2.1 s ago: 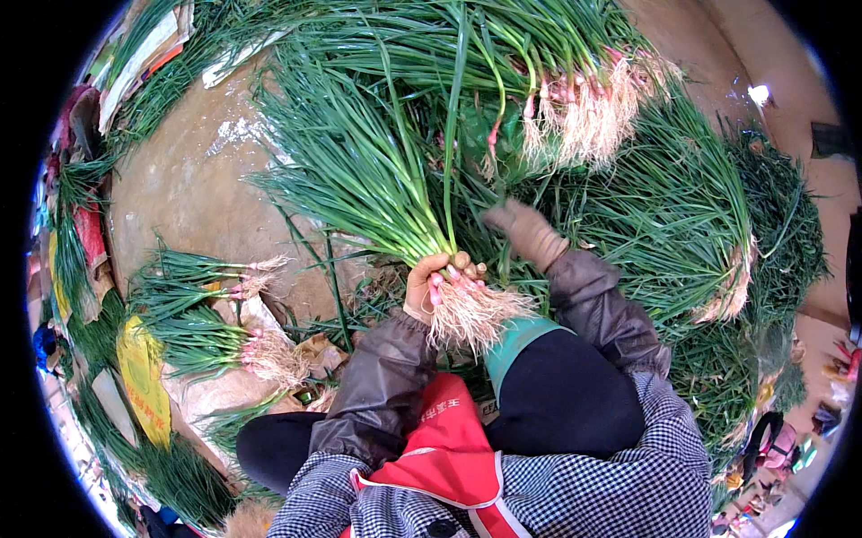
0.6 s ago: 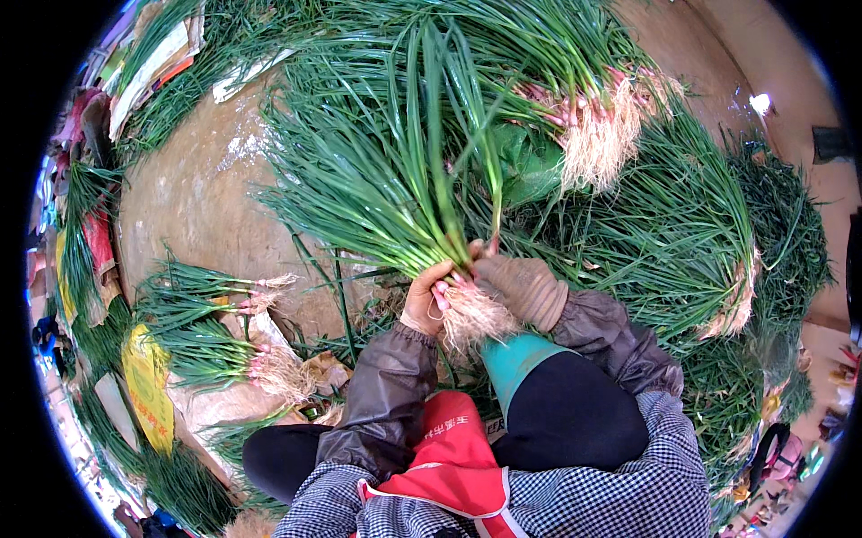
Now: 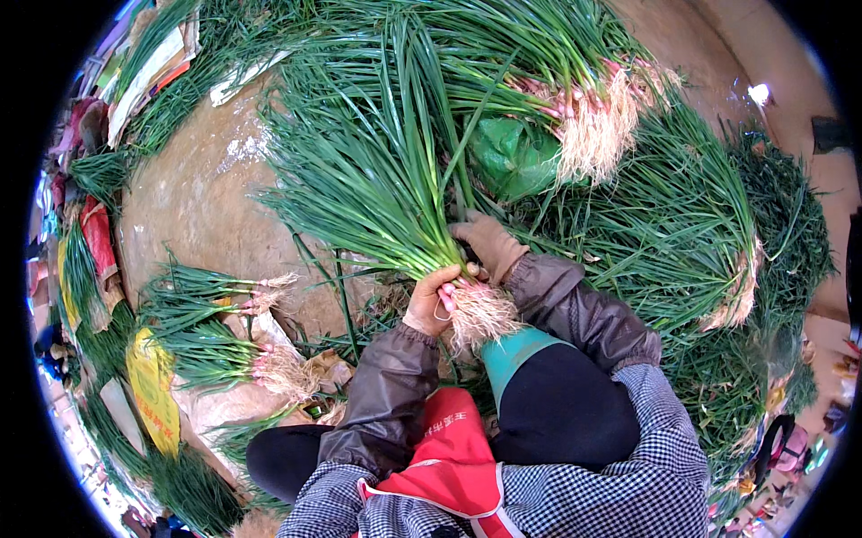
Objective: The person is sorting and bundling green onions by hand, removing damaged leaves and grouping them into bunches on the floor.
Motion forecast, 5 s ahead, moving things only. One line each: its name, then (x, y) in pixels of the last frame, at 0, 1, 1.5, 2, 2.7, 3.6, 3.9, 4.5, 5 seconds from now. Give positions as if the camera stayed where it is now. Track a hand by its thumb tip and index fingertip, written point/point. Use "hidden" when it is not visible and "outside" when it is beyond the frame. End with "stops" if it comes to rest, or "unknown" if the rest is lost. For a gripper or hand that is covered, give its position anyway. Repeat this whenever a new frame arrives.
large bunch of green onions: (404, 215) (396, 231) (385, 230) (393, 226) (386, 217) (394, 227) (392, 225) (370, 217) (369, 220)
left hand: (454, 268)/(470, 269) (446, 274)/(464, 258) (449, 272)/(469, 259) (455, 273)/(473, 279) (479, 265)/(485, 270) (473, 268)/(479, 277) (472, 272)/(469, 278) (426, 278)/(440, 256) (431, 268)/(457, 248)
right hand: (452, 241)/(443, 228) (490, 204)/(493, 192) (490, 258)/(488, 251) (462, 252)/(470, 242) (462, 221)/(462, 216) (514, 234)/(530, 232) (449, 236)/(463, 229) (514, 231)/(522, 223) (531, 174)/(542, 168)

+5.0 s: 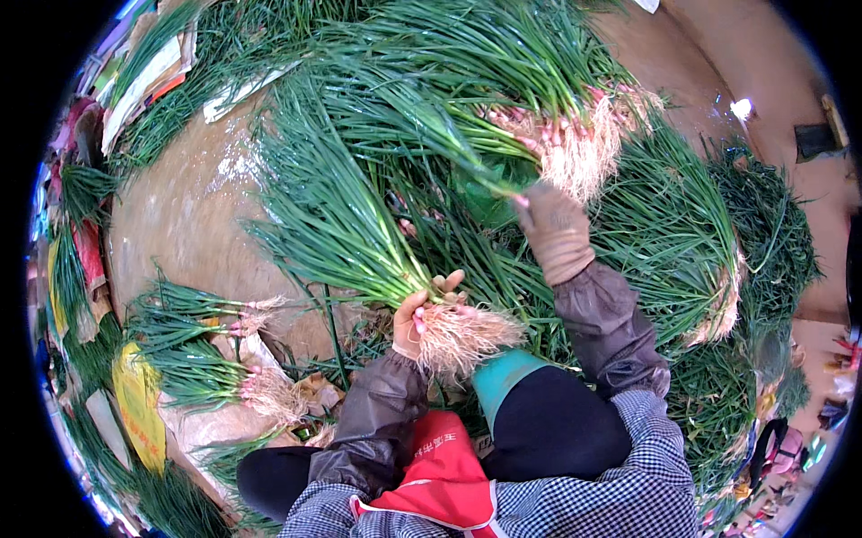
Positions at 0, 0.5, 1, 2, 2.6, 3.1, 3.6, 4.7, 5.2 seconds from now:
large bunch of green onions: (361, 245) (375, 255) (381, 256) (377, 252) (385, 253) (366, 250) (379, 251) (373, 261) (385, 256)
left hand: (420, 293)/(446, 274) (429, 300)/(448, 299) (437, 300)/(442, 314) (435, 297)/(456, 292) (447, 301)/(468, 300) (431, 302)/(448, 283) (436, 296)/(459, 275) (416, 318)/(445, 284) (429, 302)/(453, 288)
right hand: (518, 202)/(530, 196) (443, 260)/(450, 245) (434, 264)/(444, 249) (475, 242)/(482, 242) (468, 248)/(478, 252) (513, 180)/(520, 181) (510, 189)/(509, 166) (434, 259)/(428, 256) (445, 252)/(449, 246)

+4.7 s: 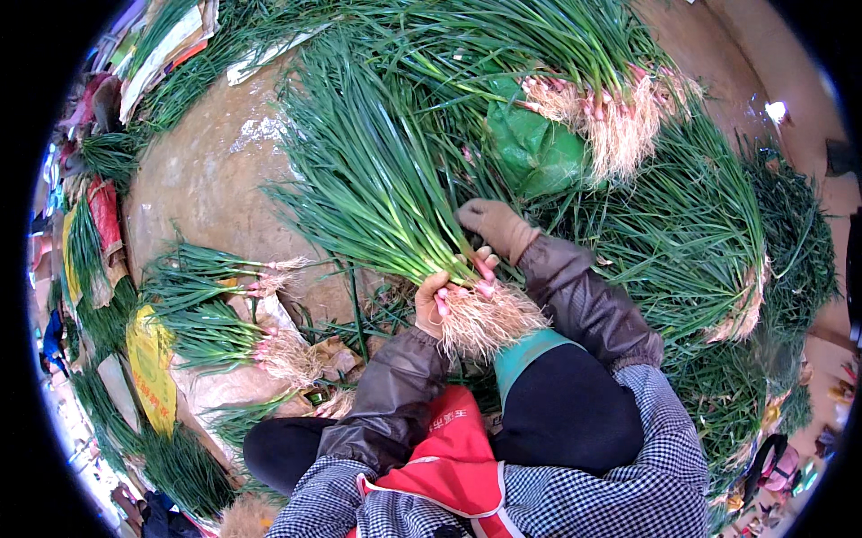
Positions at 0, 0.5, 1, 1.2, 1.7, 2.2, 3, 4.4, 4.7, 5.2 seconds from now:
large bunch of green onions: (401, 222) (413, 218) (417, 221) (411, 220) (397, 198) (405, 213) (331, 217) (400, 218) (396, 216) (385, 209)
green onion sprig: hidden hidden hidden hidden (586, 52) (495, 146) hidden hidden hidden hidden
left hand: (443, 284)/(475, 251) (457, 269)/(483, 256) (446, 273)/(475, 258) (446, 274)/(475, 253) (435, 272)/(467, 247) (459, 265)/(485, 256) (326, 307)/(350, 226) (450, 265)/(472, 255) (452, 262)/(478, 247) (415, 275)/(442, 231)
right hand: (464, 225)/(457, 221) (476, 218)/(481, 212) (528, 186)/(524, 185) (535, 249)/(546, 242) (594, 110)/(602, 105) (485, 223)/(509, 215) (573, 136)/(582, 125) (475, 230)/(483, 230) (556, 250)/(563, 251) (539, 103)/(549, 99)

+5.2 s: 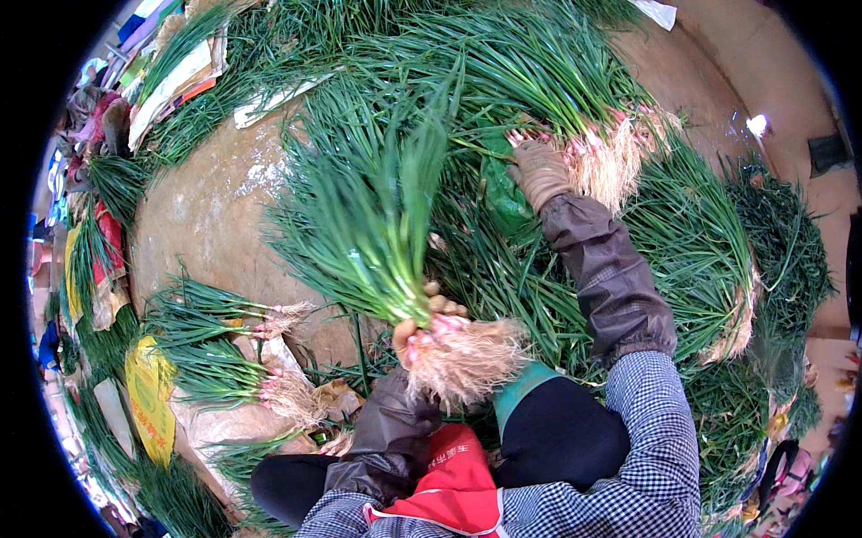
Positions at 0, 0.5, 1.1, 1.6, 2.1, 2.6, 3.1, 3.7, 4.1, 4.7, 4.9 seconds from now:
large bunch of green onions: (380, 262) (382, 266) (384, 254) (389, 257) (392, 250) (381, 257) (386, 258) (378, 262) (391, 270) (399, 268) (400, 262)
small handful of green onions: hidden hidden hidden (539, 96) (555, 93) (525, 132) (532, 150) (508, 165) (437, 218) hidden hidden
left hand: (410, 322)/(432, 281) (429, 307)/(451, 289) (426, 295)/(457, 292) (411, 314)/(444, 296) (433, 308)/(464, 289) (409, 311)/(439, 284) (414, 303)/(443, 271) (408, 304)/(442, 276) (423, 315)/(459, 295) (433, 311)/(458, 299) (431, 310)/(460, 283)
right hand: (515, 154)/(524, 149) (485, 315)/(483, 303) (452, 262)/(449, 259) (434, 267)/(440, 264) (578, 134)/(595, 131) (525, 192)/(542, 173) (556, 213)/(544, 219) (522, 274)/(504, 265) (474, 330)/(473, 318) (484, 264)/(495, 264) (520, 324)/(523, 322)

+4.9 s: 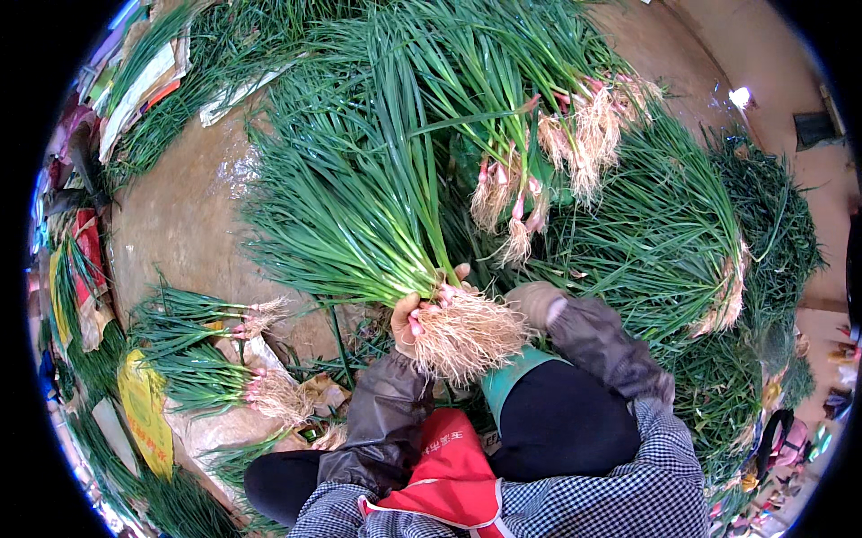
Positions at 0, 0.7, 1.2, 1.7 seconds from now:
left hand: (414, 295)/(445, 264) (414, 293)/(450, 263) (429, 299)/(455, 284) (403, 300)/(452, 259)
right hand: (511, 304)/(514, 302) (476, 297)/(473, 292) (479, 257)/(487, 254) (521, 175)/(534, 154)

